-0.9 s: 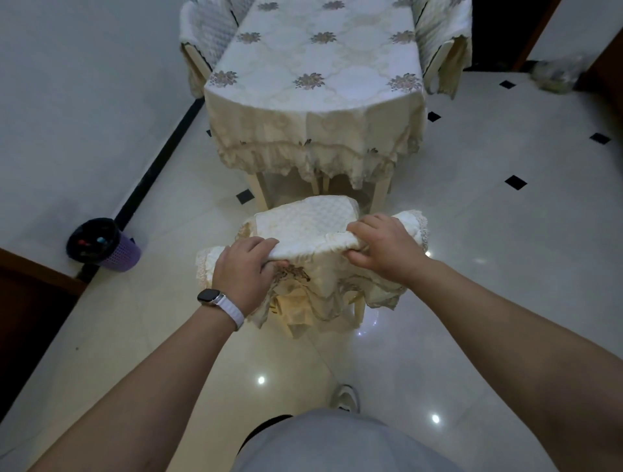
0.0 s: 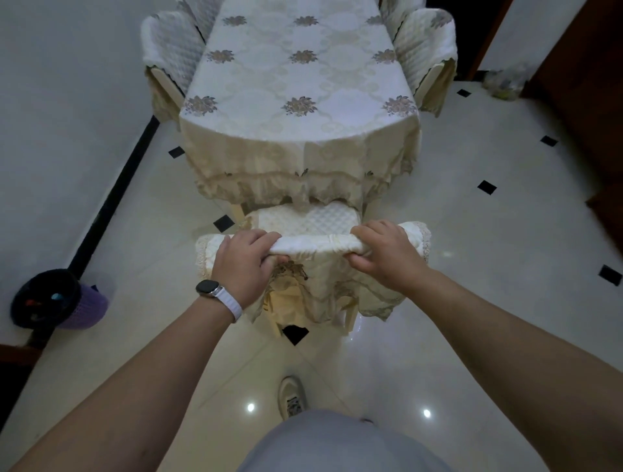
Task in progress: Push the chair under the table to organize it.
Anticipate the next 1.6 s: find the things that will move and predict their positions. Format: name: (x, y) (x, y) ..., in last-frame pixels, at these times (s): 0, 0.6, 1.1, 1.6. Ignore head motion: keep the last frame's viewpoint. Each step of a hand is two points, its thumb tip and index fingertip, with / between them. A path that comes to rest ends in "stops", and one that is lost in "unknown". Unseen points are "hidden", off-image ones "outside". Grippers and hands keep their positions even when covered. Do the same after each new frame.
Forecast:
chair with white quilted cover: (311, 261) (284, 236) (294, 207) (305, 197)
left hand: (281, 252)/(276, 243) (254, 225)/(256, 217) (266, 197)/(265, 189) (274, 189)/(273, 184)
right hand: (349, 256)/(355, 241) (320, 233)/(325, 219) (326, 204)/(328, 189) (331, 196)/(333, 181)

